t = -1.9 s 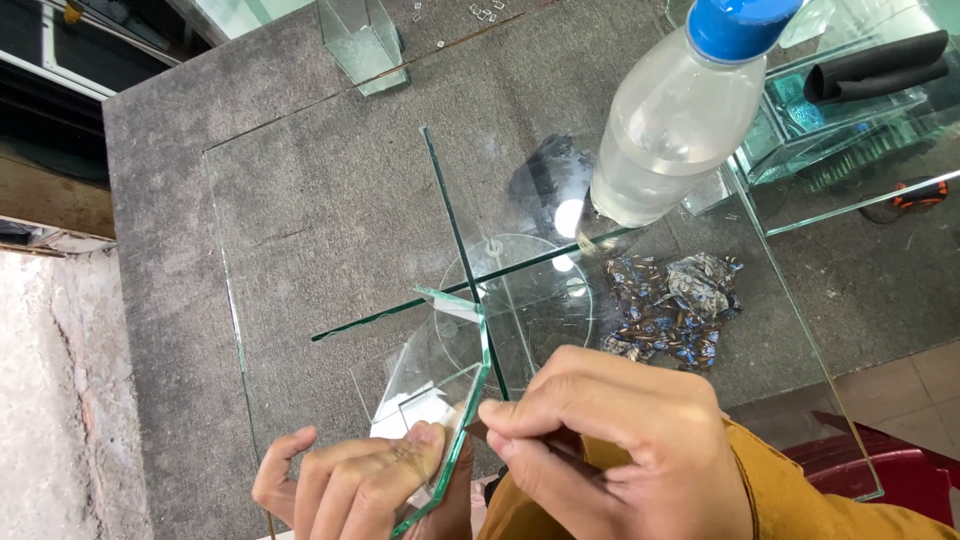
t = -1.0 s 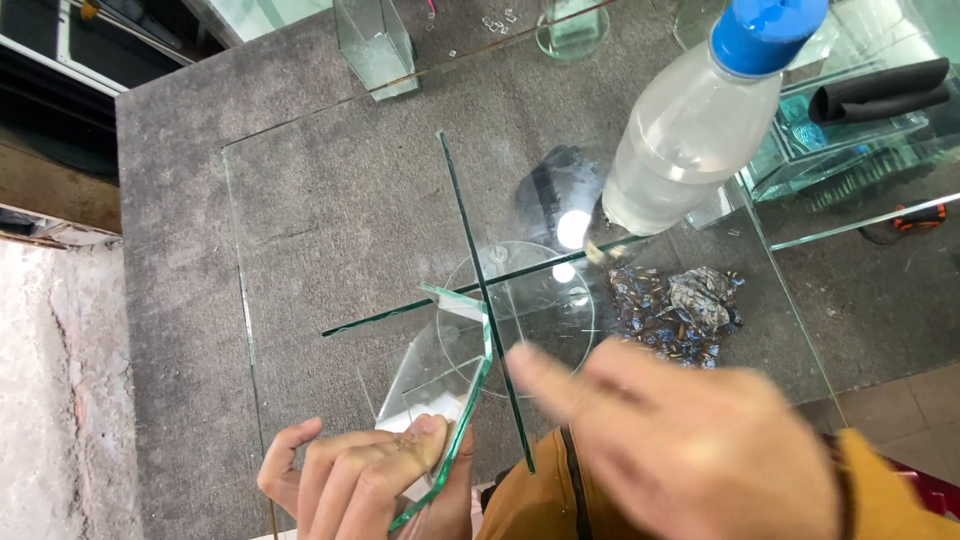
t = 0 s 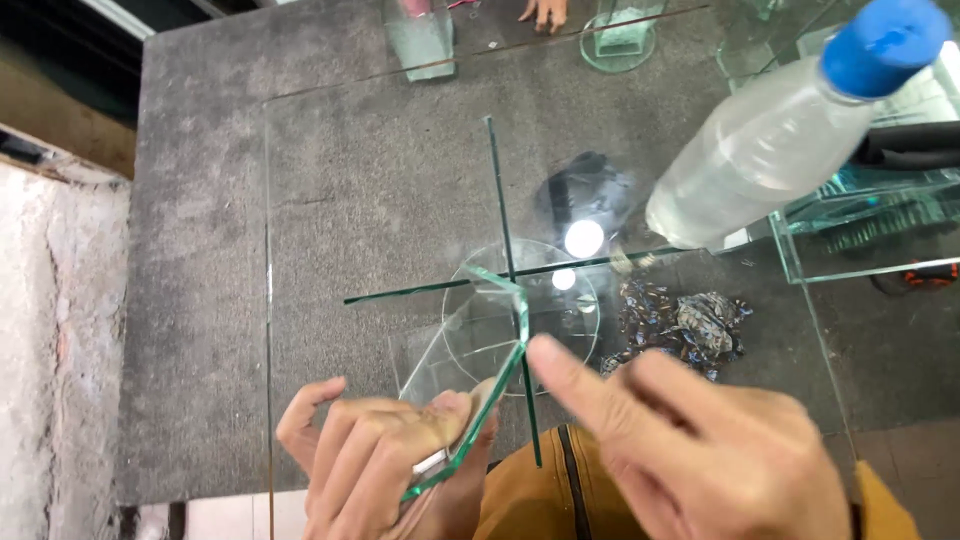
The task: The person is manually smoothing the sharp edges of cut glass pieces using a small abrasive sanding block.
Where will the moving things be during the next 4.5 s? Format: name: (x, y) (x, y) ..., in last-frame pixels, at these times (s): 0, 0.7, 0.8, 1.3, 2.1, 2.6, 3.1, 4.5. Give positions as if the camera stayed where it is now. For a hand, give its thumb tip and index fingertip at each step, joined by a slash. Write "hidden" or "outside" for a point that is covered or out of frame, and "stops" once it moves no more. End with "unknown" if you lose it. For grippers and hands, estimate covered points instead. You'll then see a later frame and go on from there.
octagonal glass holder with upright panels: (462, 375) (452, 376) (453, 371) (458, 368) outside outside outside outside
flat metal blade: hidden (593, 391) (598, 392) (603, 432) (612, 521) hidden hidden hidden
left hand: (482, 376)/(464, 429) (466, 375)/(455, 428) (463, 382)/(453, 424) (450, 402)/(459, 423) outside outside outside outside
right hand: (618, 390)/(548, 347) (614, 370)/(579, 325) (607, 372)/(580, 329) (584, 390)/(490, 380) (541, 535)/(522, 508) outside outside outside

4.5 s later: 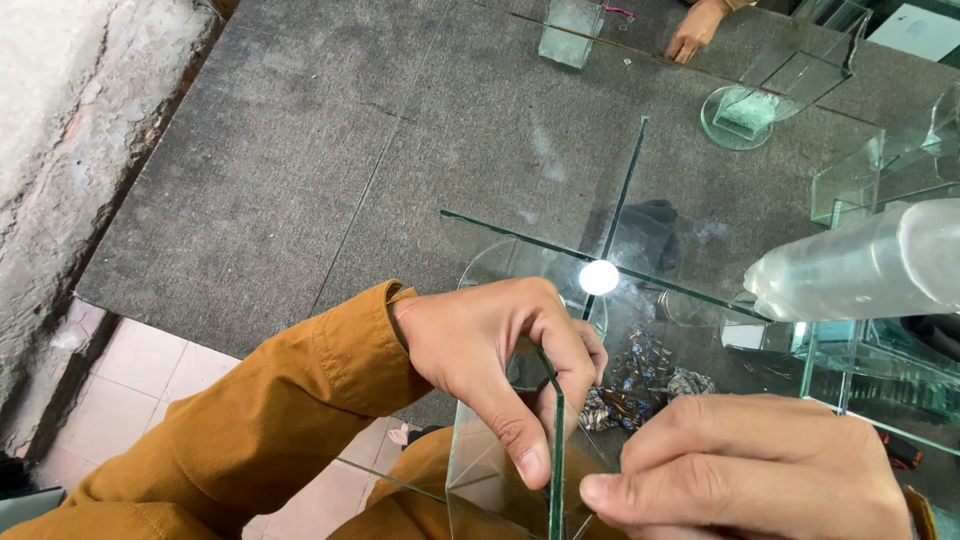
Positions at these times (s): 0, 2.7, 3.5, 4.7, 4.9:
right hand: (601, 514)/(588, 494) (644, 486)/(617, 430) (596, 462)/(592, 462) (648, 527)/(610, 530) (621, 527)/(607, 519)

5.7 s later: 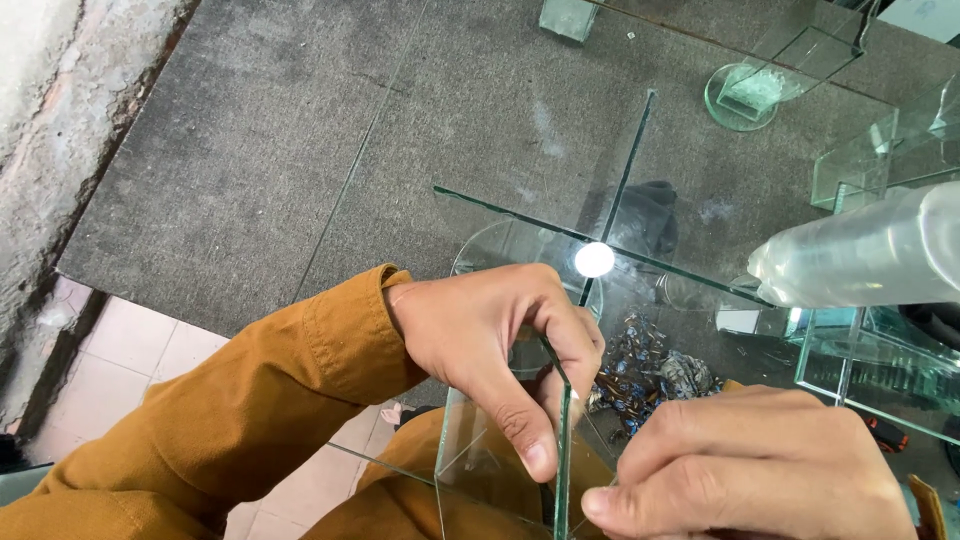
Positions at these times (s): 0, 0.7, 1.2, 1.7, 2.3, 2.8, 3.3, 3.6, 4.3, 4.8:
octagonal glass holder with upright panels: (516, 453) (516, 454) (517, 454) (516, 454) (516, 456) (518, 457) (518, 457) (518, 456) (520, 448) (565, 326)
flat metal blade: hidden hidden hidden hidden hidden hidden hidden hidden (748, 491) (661, 411)
left hand: (548, 474)/(546, 430) (549, 473)/(551, 433) (550, 474)/(551, 433) (549, 475)/(550, 435) (551, 478)/(554, 439) (551, 479)/(555, 438) (549, 478)/(557, 437) (551, 479)/(560, 439) (551, 471)/(553, 436) (569, 358)/(545, 381)
right hand: (625, 525)/(603, 523) (636, 525)/(605, 521) (622, 523)/(606, 528) (627, 520)/(607, 522) (628, 528)/(607, 527) (630, 531)/(605, 527) (631, 525)/(607, 523) (622, 521)/(611, 524) (745, 490)/(712, 418) (665, 415)/(652, 407)

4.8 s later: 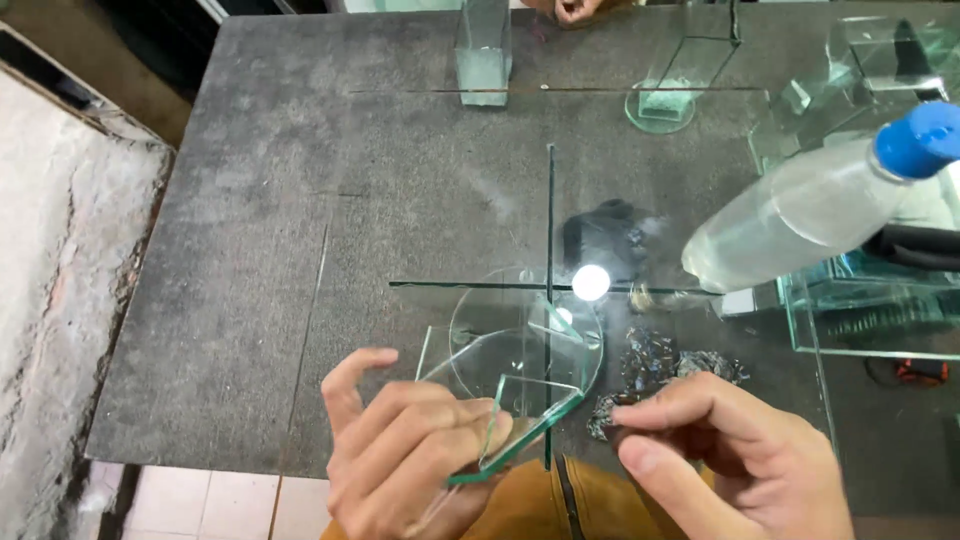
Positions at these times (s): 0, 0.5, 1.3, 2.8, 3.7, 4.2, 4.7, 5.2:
octagonal glass holder with upright panels: (495, 393) (501, 386) (499, 386) (508, 390) (504, 388) (518, 408) (507, 391) (499, 400)
flat metal blade: (630, 435) hidden hidden hidden hidden (733, 490) (711, 485) outside
left hand: (501, 422)/(495, 447) (511, 408)/(507, 442) (493, 401)/(494, 440) (508, 434)/(509, 444) (535, 417)/(507, 467) (571, 469)/(535, 475) (554, 467)/(555, 460) outside
right hand: (634, 438)/(622, 433) (603, 407)/(598, 413) (590, 408)/(586, 422) (624, 448)/(544, 421) (684, 408)/(615, 354) (715, 426)/(730, 318) (688, 451)/(701, 421) outside

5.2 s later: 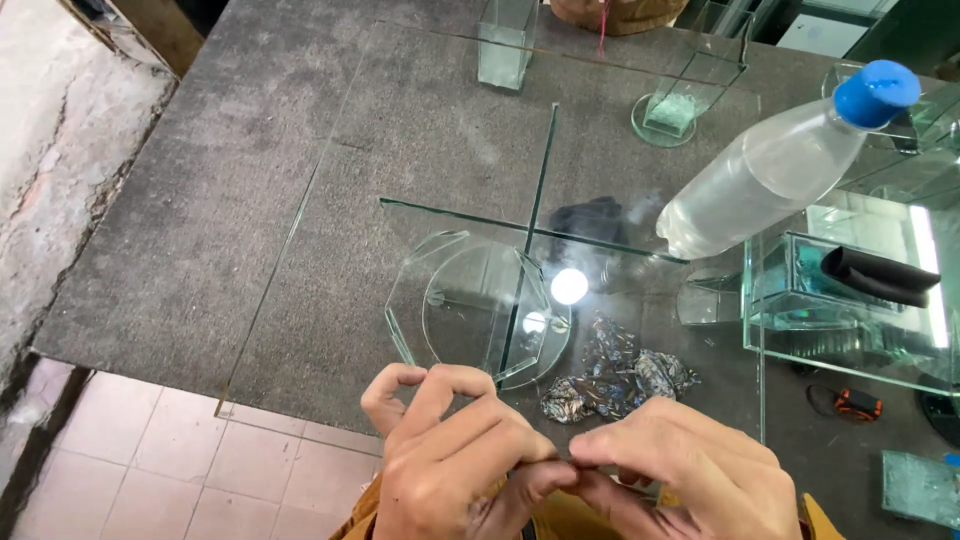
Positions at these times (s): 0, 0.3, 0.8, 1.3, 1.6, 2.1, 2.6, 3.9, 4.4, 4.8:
octagonal glass holder with upright panels: (468, 310) (468, 310) (468, 310) (469, 291) (464, 289) (468, 297) (442, 300) (462, 303) stops
flat metal blade: (578, 465) (552, 482) (590, 317) (513, 341) (497, 368) (489, 363) (499, 369) (480, 359) hidden hidden
left hand: (574, 456)/(527, 480) (530, 472)/(499, 492) (478, 394)/(463, 369) (431, 332)/(430, 321) (422, 317)/(426, 328) (419, 332)/(425, 337) (401, 332)/(407, 339) (433, 338)/(405, 340) stops
right hand: (562, 440)/(570, 440) (562, 479)/(566, 483) (576, 323)/(576, 354) (540, 337)/(512, 323) (535, 350)/(505, 361) (535, 357)/(489, 350) (553, 338)/(492, 350) (518, 338)/(481, 344) (508, 335)/(466, 350) (507, 337)/(462, 347)

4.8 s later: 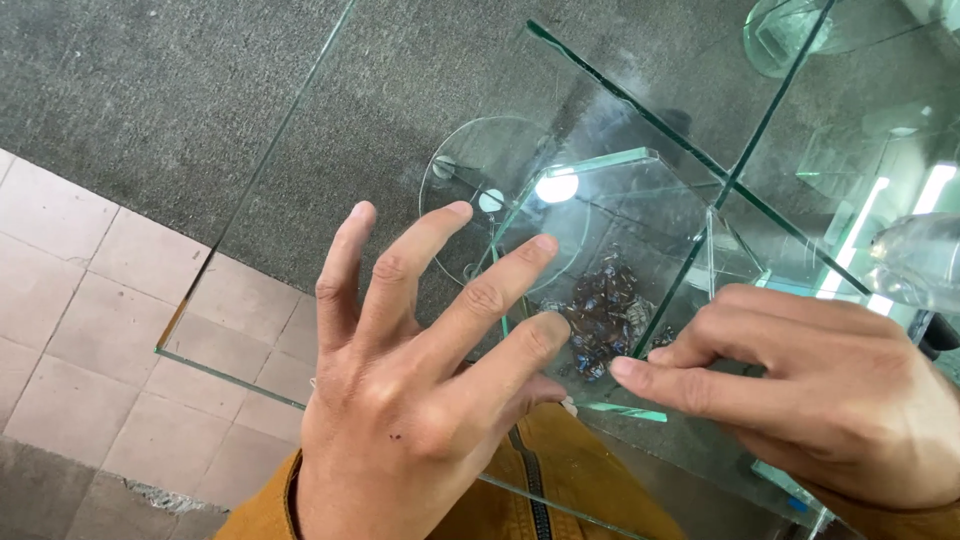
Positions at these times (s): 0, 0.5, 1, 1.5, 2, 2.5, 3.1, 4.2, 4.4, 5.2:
octagonal glass holder with upright panels: (621, 282) (621, 286) (630, 288) (615, 288) (584, 283) (593, 304) (609, 333) (600, 353) (603, 355) (593, 368)
flat metal blade: hidden hidden hidden (632, 354) (672, 337) (691, 476) (643, 466) (658, 468) (653, 467) (702, 491)
left hand: (592, 349)/(545, 332) (577, 353)/(546, 333) (581, 358)/(551, 335) (549, 363)/(559, 326) (468, 325)/(535, 329) (543, 411)/(519, 377) (565, 418)/(534, 425) (590, 451)/(547, 452) (590, 457)/(548, 450) (574, 518)/(572, 493)
right hand: (683, 368)/(610, 359) (689, 384)/(610, 368) (710, 368)/(627, 367) (712, 336)/(635, 340) (702, 328)/(668, 300) (705, 473)/(708, 435) (640, 483)/(632, 466) (657, 499)/(654, 472) (647, 503)/(655, 474) (706, 493)/(696, 481)

